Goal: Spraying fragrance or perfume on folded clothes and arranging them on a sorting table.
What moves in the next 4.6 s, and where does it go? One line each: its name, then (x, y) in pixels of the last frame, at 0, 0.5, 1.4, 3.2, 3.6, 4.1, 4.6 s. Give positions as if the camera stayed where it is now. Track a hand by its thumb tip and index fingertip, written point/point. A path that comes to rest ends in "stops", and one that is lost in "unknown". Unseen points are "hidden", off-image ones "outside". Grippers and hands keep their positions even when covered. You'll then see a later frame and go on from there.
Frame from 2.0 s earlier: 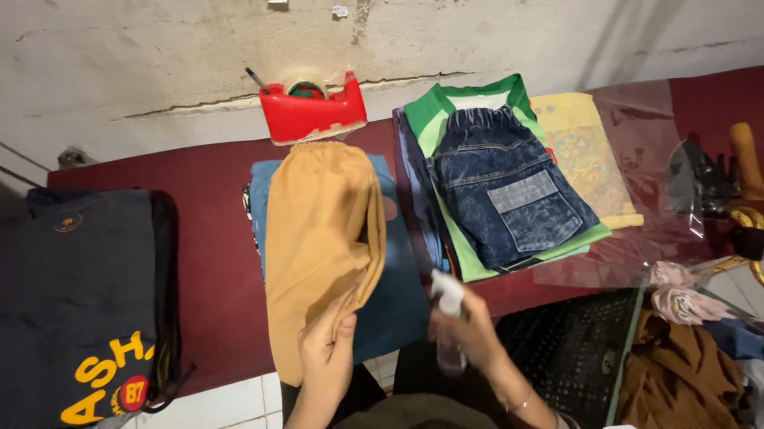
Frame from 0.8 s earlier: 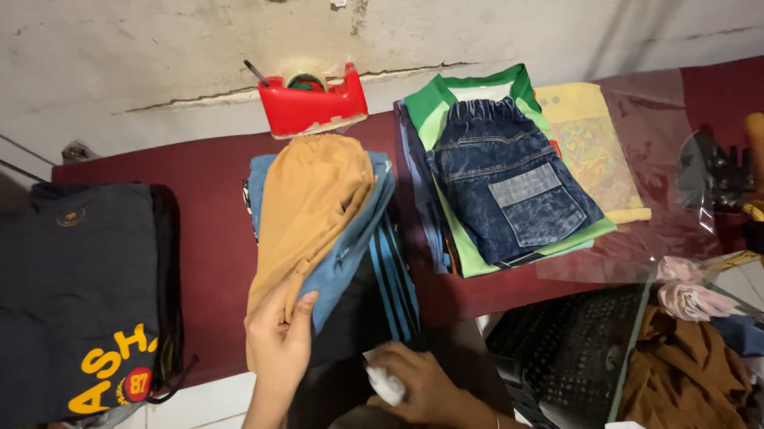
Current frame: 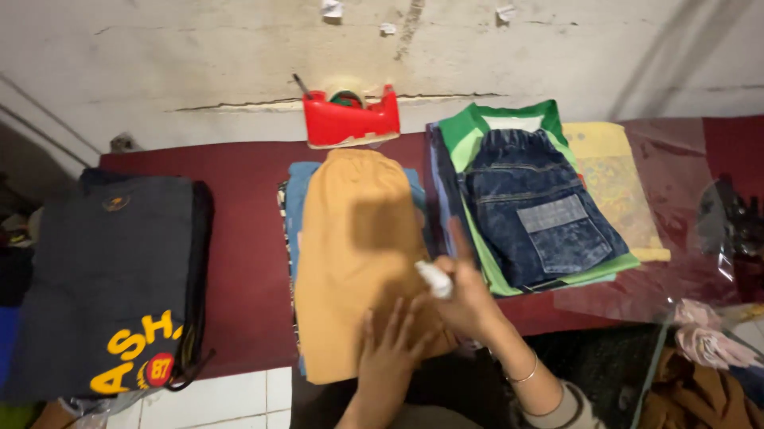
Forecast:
clear spray bottle with white trigger: (445, 300) (404, 220) (219, 267) stops
left hand: (415, 350)/(428, 323) (280, 378)/(280, 362) (115, 359)/(129, 355) unknown
right hand: (421, 294)/(466, 221) (377, 174)/(403, 121) (249, 227)/(247, 187) (532, 295)/(521, 287) (584, 309)/(568, 289) (593, 303)/(579, 288) (598, 304)/(590, 289)

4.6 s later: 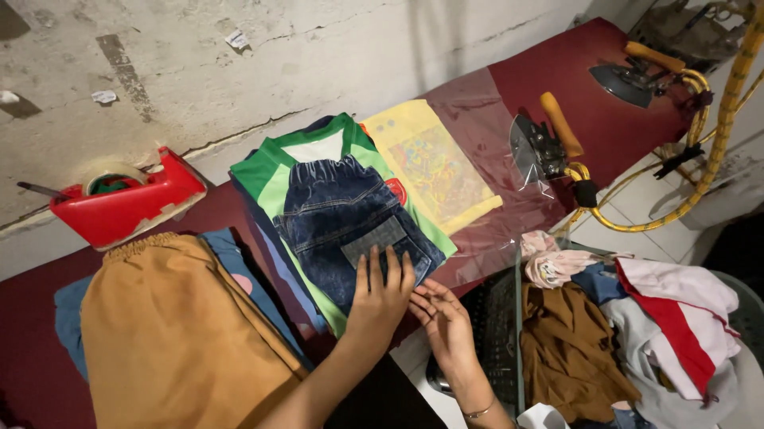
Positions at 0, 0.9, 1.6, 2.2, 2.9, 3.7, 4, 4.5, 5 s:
dark denim shorts: (352, 232) (338, 223) (361, 320) (198, 371) (189, 407) (187, 419) (178, 418) outside outside
green V-neck jersey: (304, 164) (303, 163) (292, 212) (145, 286) (132, 313) (141, 357) stops
left hand: (402, 285)/(403, 254) (373, 283)/(377, 247) outside/(335, 380) outside outside outside outside outside outside
right hand: (435, 296)/(427, 283) (385, 239)/(364, 230) (309, 280)/(278, 283) (226, 296)/(185, 318) (288, 393)/(274, 350) outside outside outside (271, 377)/(267, 338)

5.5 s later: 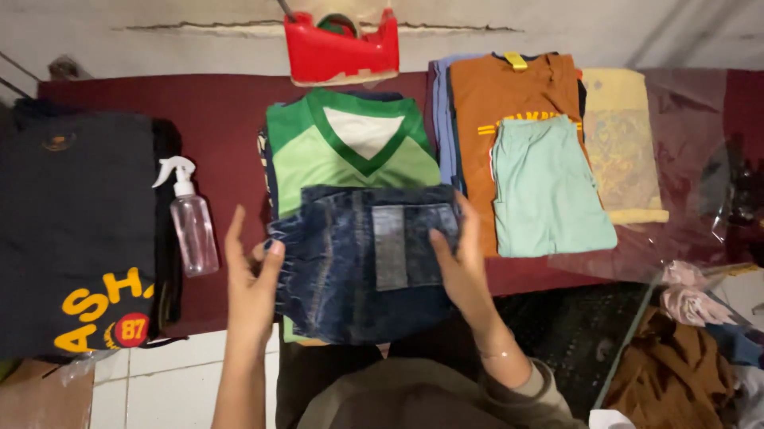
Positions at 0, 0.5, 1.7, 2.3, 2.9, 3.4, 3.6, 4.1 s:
dark denim shorts: (370, 262) (352, 270) stops
mint green shorts: (548, 189) (548, 189) (348, 140) (332, 139) (341, 157) stops
left hand: (283, 250)/(244, 214) (405, 313)/(376, 235) (414, 295)/(389, 230) (363, 193)/(356, 144) (346, 188)/(326, 132) (299, 366)/(307, 359) (372, 357)/(372, 332) (365, 335)/(360, 304)
right hand: (431, 235)/(454, 197) (561, 253)/(595, 251) (420, 116)/(411, 99) (382, 140)/(401, 87) (346, 260)/(351, 205) (396, 332)/(381, 291) (338, 338)/(325, 323) (322, 335)/(329, 323)

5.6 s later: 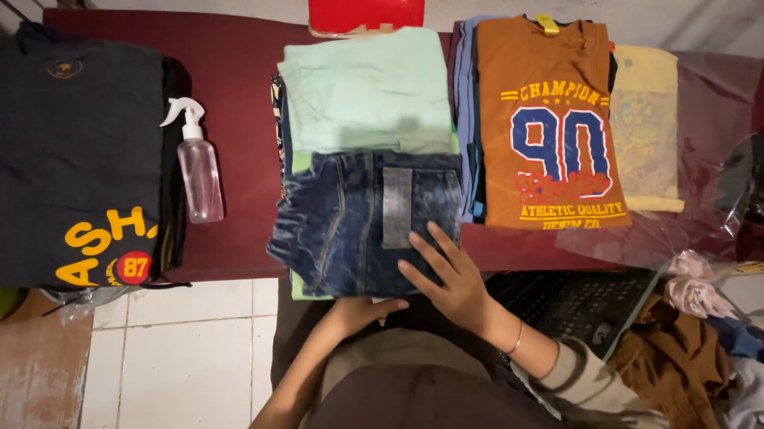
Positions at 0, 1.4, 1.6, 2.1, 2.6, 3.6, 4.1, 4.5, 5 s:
clear spray bottle with white trigger: (201, 168) (427, 266) (481, 290) (475, 230) (492, 227) (391, 145) (498, 245) (494, 202) (447, 54)
left hand: (402, 304)/(397, 289) (411, 319)/(397, 253) (400, 310)/(396, 269) (412, 283)/(417, 236) (395, 283)/(407, 231) (195, 320)/(161, 275) (119, 309)/(102, 299) (186, 258)/(161, 245) (155, 306)/(126, 299)
right hand: (423, 273)/(400, 261) (455, 259)/(459, 161) (466, 265)/(477, 228) (447, 208)/(460, 192) (482, 190)/(484, 185) (337, 141)/(345, 108) (460, 208)/(467, 195) (481, 160)/(488, 137) (469, 61)/(482, 37)

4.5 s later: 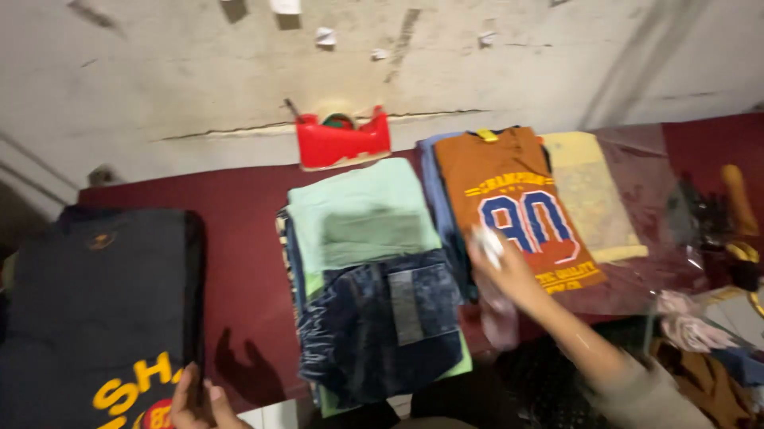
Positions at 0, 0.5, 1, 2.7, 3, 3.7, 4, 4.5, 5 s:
clear spray bottle with white trigger: (495, 296) (430, 180) (423, 176) stops
orange-brown Champion 90 shirt: (513, 211) (513, 211) (513, 211) (513, 211) (524, 218) (547, 242) (560, 243) (450, 224) (389, 272)
left hand: (207, 391)/(184, 381) outside (518, 327)/(540, 294) (528, 284)/(547, 256) (550, 287)/(564, 253) (570, 312)/(584, 278) (579, 344)/(588, 286) (399, 323)/(389, 288) (325, 347)/(329, 333)
right hand: (475, 259)/(476, 238) (448, 181)/(455, 162) (587, 311)/(575, 310) (565, 315)/(543, 305) (528, 285)/(530, 265) (534, 274)/(525, 250) (525, 280)/(514, 257) (477, 291)/(461, 269) (451, 280)/(428, 252)

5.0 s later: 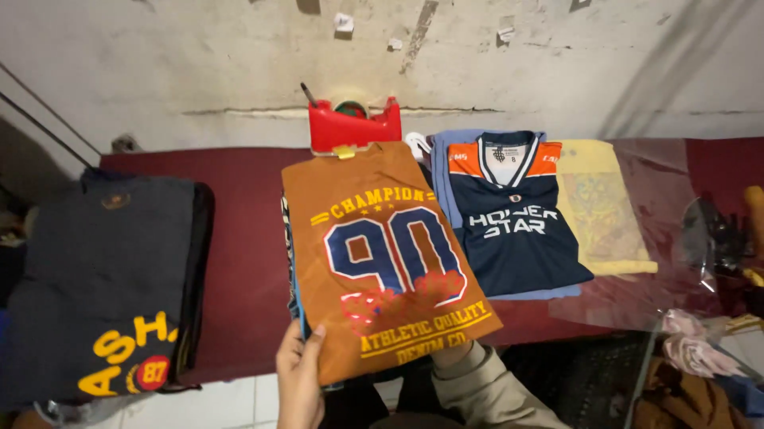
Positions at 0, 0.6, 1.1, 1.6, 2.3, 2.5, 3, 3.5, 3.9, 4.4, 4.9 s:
clear spray bottle with white trigger: (420, 154) (420, 154) (420, 154) (420, 154) (420, 154) (420, 154) (420, 154) (420, 154) (420, 154) (425, 155) (487, 201)
orange-brown Champion 90 shirt: (384, 256) (372, 267) (370, 283) (377, 278) stops
left hand: (320, 327)/(325, 314) (333, 333)/(318, 319) (316, 345)/(312, 332) (418, 313)/(429, 292) (438, 245)/(451, 233) (437, 264)/(454, 235) (429, 362)/(425, 290) (355, 302)/(317, 256) (355, 307)/(316, 260) (417, 338)/(382, 274) (350, 358)/(313, 299)
right hand: (445, 266)/(425, 238) (457, 292)/(435, 265) (455, 288)/(464, 264) (459, 257)/(458, 244) (472, 241)/(449, 229) (467, 236)/(449, 224) (347, 238)/(335, 201) (350, 220)/(345, 183) (372, 341)/(367, 293) (424, 166)/(435, 146) (478, 182)/(485, 155)

